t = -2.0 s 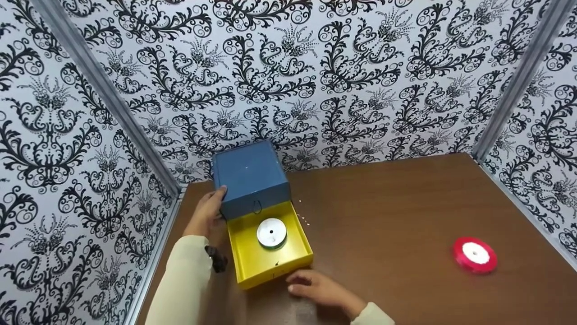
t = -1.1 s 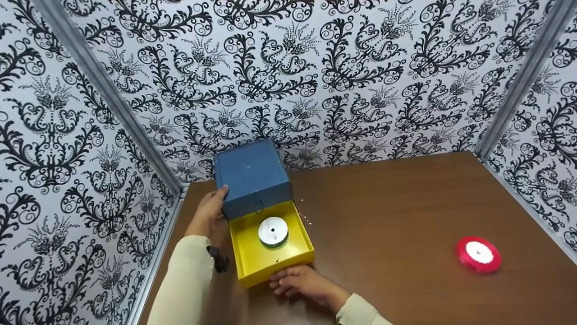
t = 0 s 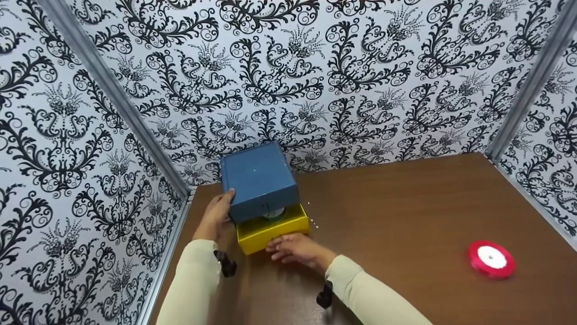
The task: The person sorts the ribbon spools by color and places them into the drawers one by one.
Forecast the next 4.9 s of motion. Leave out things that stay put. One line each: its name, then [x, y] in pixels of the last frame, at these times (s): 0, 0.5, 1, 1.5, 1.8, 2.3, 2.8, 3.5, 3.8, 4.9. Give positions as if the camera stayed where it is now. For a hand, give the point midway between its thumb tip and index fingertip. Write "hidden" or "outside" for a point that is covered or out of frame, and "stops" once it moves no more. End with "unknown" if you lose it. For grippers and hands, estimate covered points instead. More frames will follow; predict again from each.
lower yellow drawer: hidden hidden [266, 235] [266, 235] [266, 235] [266, 235] [271, 234] [274, 237] [275, 239] [279, 249]
right hand: [273, 250] [270, 236] [269, 233] [276, 234] [279, 240] [279, 242] [273, 244] [277, 249] [278, 254] [285, 274]

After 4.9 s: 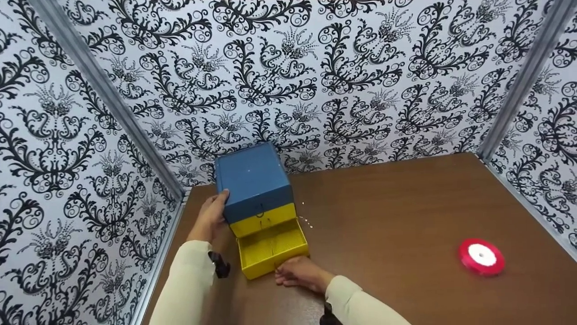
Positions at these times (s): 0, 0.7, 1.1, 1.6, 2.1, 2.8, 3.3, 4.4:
lower yellow drawer: [272, 249] [276, 257] [276, 261] stops
red ribbon spool: [482, 256] [482, 256] [482, 256] [482, 256] [482, 256] [482, 256] [479, 255] [449, 244]
right hand: [279, 274] [288, 293] [290, 299] [292, 309] [294, 308] [415, 241] [474, 252] [446, 247]

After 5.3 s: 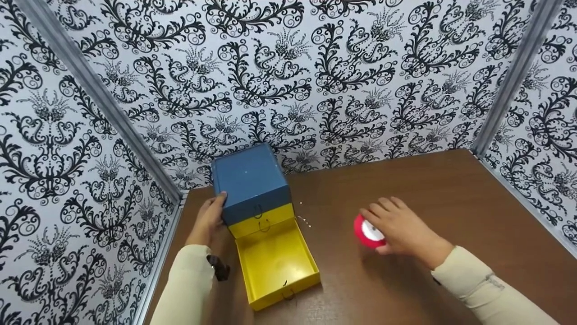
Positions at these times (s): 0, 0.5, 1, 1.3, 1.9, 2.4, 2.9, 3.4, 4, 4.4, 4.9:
red ribbon spool: [373, 230] [335, 237] [298, 242] [282, 250] [279, 257] [278, 256] stops
right hand: [370, 233] [334, 239] [298, 248] [281, 254] [280, 257] [282, 262] [285, 262] [315, 282] [289, 307] [282, 304] [276, 288]

